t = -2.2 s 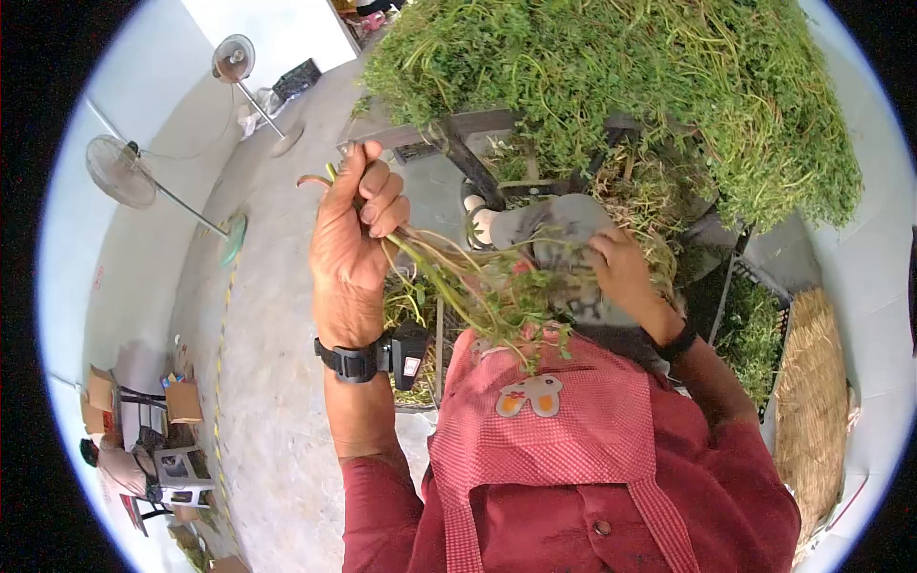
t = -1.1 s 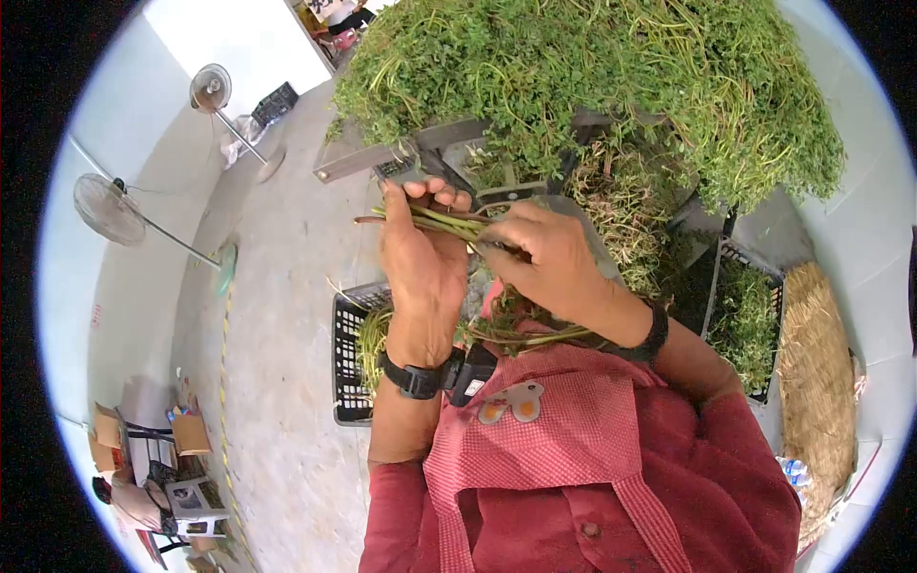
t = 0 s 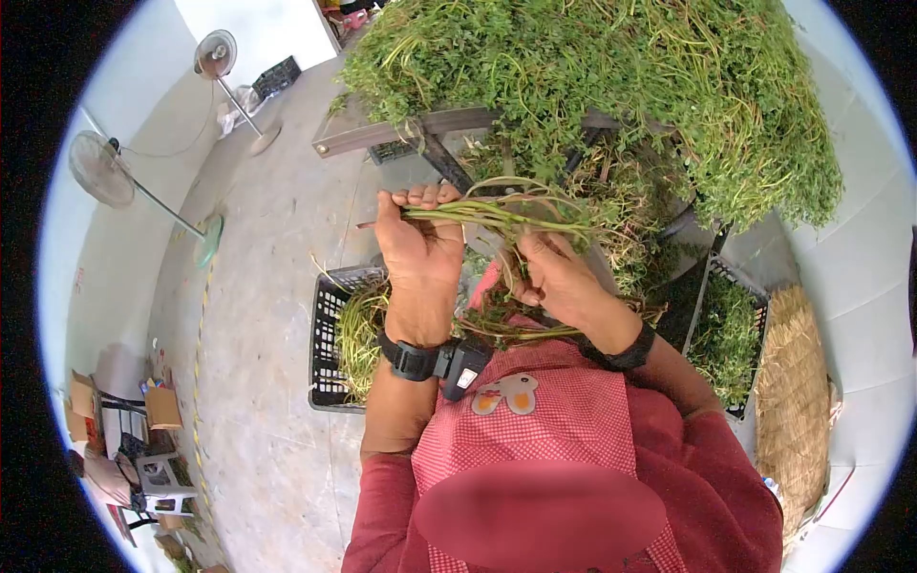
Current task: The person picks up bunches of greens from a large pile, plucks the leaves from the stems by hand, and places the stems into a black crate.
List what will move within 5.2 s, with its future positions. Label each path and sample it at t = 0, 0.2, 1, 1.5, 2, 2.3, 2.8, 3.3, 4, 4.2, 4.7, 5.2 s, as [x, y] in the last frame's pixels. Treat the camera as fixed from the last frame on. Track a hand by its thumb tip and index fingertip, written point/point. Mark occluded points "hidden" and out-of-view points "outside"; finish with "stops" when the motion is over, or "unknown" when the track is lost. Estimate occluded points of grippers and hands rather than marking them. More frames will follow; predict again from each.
bunch of leafy green stems: [484, 215] [500, 219] [486, 257] [499, 267] [507, 283] [499, 309] [504, 315] [516, 292] [503, 303] stops
left hand: [382, 191]/[398, 202] [403, 192]/[422, 202] [382, 189]/[396, 203] [397, 189]/[410, 206] [423, 188]/[436, 214] [405, 174]/[410, 221] [400, 176]/[410, 233] [431, 176]/[441, 220] [387, 175]/[399, 226] [386, 174]/[398, 222] [404, 172]/[405, 212] [423, 182]/[419, 222]
right hand: [521, 226]/[509, 256] [499, 236]/[496, 264] [566, 241]/[560, 245] [532, 259]/[520, 250] [538, 224]/[549, 220] [572, 194]/[565, 216] [509, 316]/[483, 304] [513, 246]/[512, 237] [545, 271]/[524, 264] [544, 280]/[533, 273] [618, 205]/[608, 234] [558, 270]/[561, 263]

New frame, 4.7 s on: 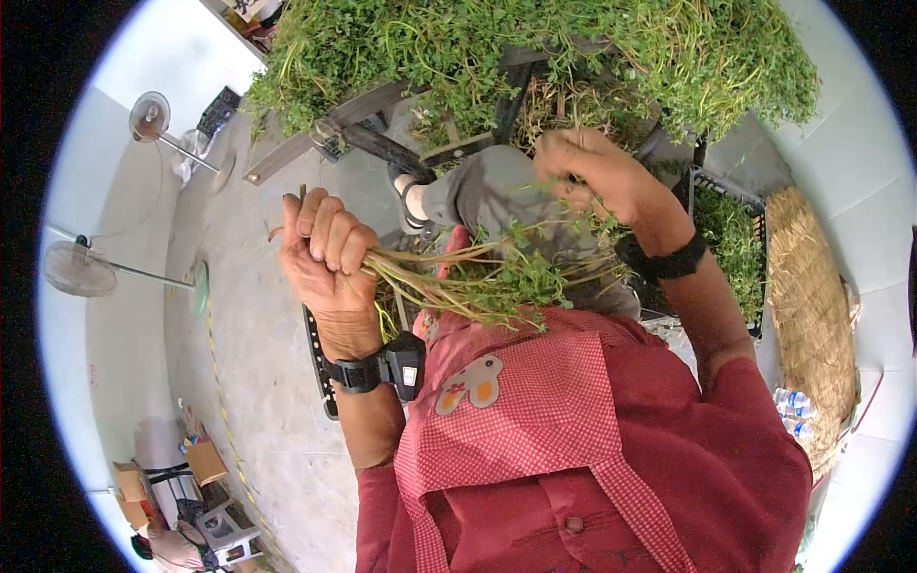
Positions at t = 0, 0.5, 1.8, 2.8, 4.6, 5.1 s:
bunch of leafy green stems: [430, 284] [439, 286] [441, 285] [398, 124] [395, 99] [438, 100]
long green plant with root: [493, 311] [493, 311] [493, 311] [493, 311] [493, 311] [568, 274]
left hand: [288, 197]/[301, 236] [310, 199]/[319, 240] [327, 175]/[333, 197] [386, 93]/[384, 65] [386, 74]/[400, 48] [427, 78]/[444, 58]
right hand: [540, 148]/[541, 182] [494, 238]/[499, 229] [662, 228]/[659, 233] [597, 325]/[599, 318] [603, 281]/[602, 280] [586, 271]/[584, 267]

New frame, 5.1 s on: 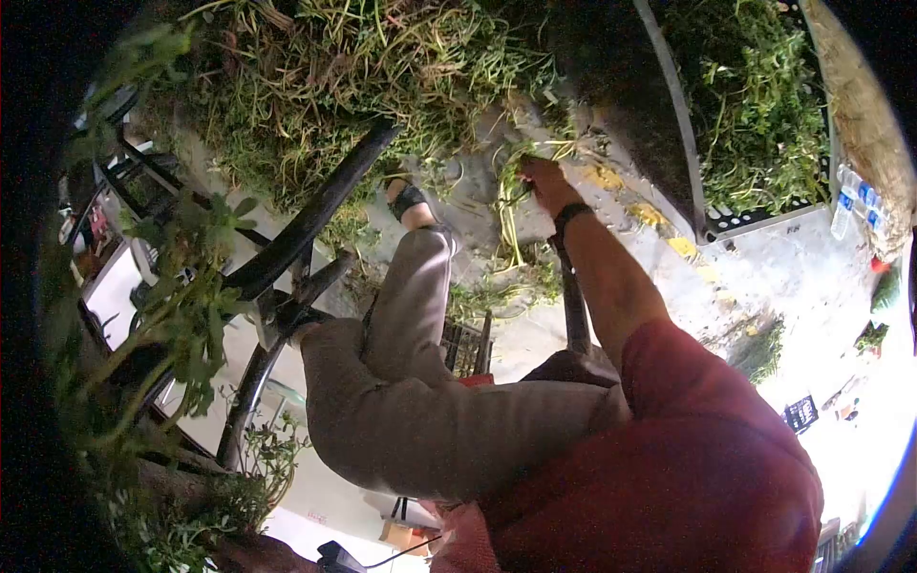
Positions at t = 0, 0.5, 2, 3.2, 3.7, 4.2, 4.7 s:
bunch of leafy green stems: [244, 494] [247, 483] outside outside outside outside outside
long green plant with root: [509, 203] [544, 543] outside outside outside outside outside
left hand: [236, 525]/[212, 521] [214, 506]/[188, 493] outside/[428, 570] outside outside outside outside
right hand: [528, 176]/[521, 173] [523, 179]/[508, 159] outside [352, 568]/[284, 538] outside outside outside

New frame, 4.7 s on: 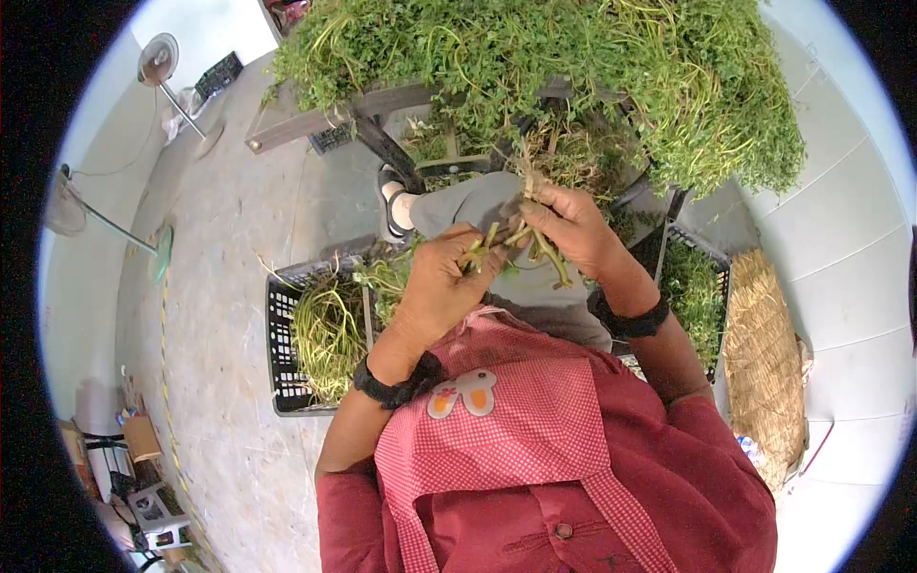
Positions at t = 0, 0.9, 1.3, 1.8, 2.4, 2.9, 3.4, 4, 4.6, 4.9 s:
bunch of leafy green stems: [430, 265] [413, 265] [429, 275] [410, 268] [424, 275] [424, 280] [427, 273] [423, 274] [438, 280] [449, 266]
long green plant with root: [524, 229] [516, 255] [519, 257] [479, 292] [512, 258] [501, 271] [498, 274] [474, 327] [522, 243] [505, 265]
left hand: [501, 258]/[499, 257] [465, 249]/[471, 244] [486, 267]/[485, 260] [450, 242]/[449, 245] [487, 272]/[489, 272] [490, 267]/[491, 254] [484, 265]/[489, 267] [481, 258]/[481, 259] [500, 276]/[500, 281] [489, 261]/[486, 261]
right hand: [521, 207]/[515, 220] [543, 237]/[531, 218] [533, 245]/[522, 232] [494, 288]/[491, 279] [523, 246]/[509, 230] [503, 276]/[493, 260] [501, 275]/[492, 256] [485, 325]/[473, 305] [521, 240]/[518, 224] [520, 281]/[511, 263]

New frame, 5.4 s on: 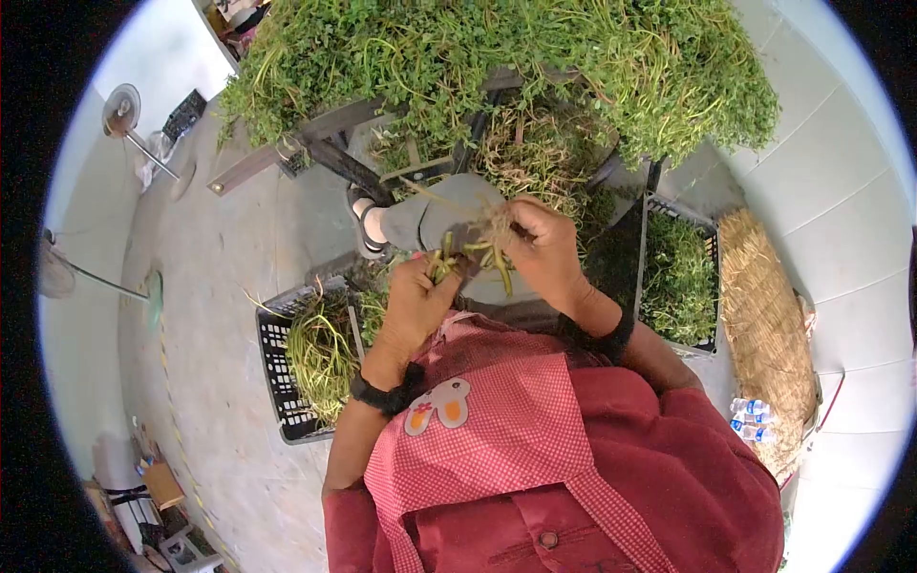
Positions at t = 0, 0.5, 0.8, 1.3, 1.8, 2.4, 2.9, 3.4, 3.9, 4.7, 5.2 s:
bunch of leafy green stems: [415, 286] [428, 296] [386, 269] [415, 298] [464, 268] [465, 292] [456, 296] [451, 284] [460, 268] [468, 277] [470, 275]
long green plant with root: [491, 241] [508, 224] [548, 233] hidden hidden hidden hidden hidden hidden hidden hidden
left hand: [458, 273]/[454, 268] [490, 308]/[486, 293] [414, 263]/[412, 247] [284, 215]/[310, 216] [370, 225]/[389, 222] [413, 240]/[421, 262] [415, 248]/[418, 270] [401, 246]/[428, 257] [392, 243]/[425, 241] [388, 244]/[422, 256] [383, 247]/[417, 241]
right hand: [489, 249]/[485, 233] [497, 216]/[500, 205] [556, 228]/[562, 221] [575, 158]/[573, 129] [491, 285]/[485, 259] [466, 311]/[485, 290] [465, 318]/[482, 292] [476, 292]/[488, 272] [499, 266]/[501, 253] [536, 190]/[527, 203] [520, 275]/[510, 260]

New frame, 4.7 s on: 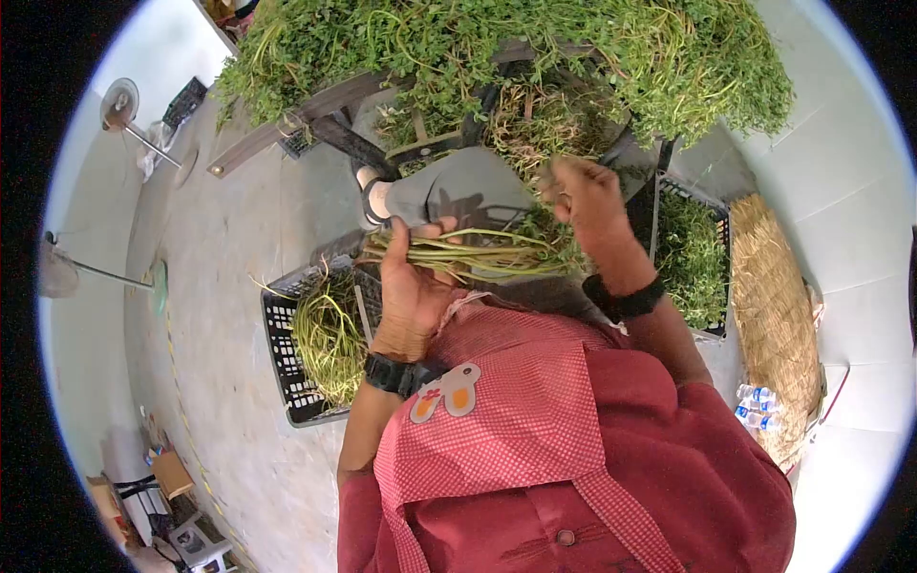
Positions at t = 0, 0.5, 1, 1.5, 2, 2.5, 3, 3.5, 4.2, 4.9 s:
bunch of leafy green stems: [480, 255] [481, 253] [473, 244] [474, 244] [478, 268] [478, 278] stops
left hand: [395, 221]/[431, 233] [390, 225]/[426, 218] [388, 224]/[421, 222] [394, 222]/[432, 224] [397, 215]/[404, 260] [391, 221]/[398, 272] [388, 224]/[395, 276] stops
right hand: [552, 165]/[542, 178] [536, 253]/[524, 237] [523, 254]/[513, 237] [527, 232]/[535, 222] [612, 161]/[600, 160] [529, 281]/[518, 266] [552, 210]/[548, 203] [522, 286]/[515, 275] [562, 188]/[556, 182] [538, 283]/[527, 268]

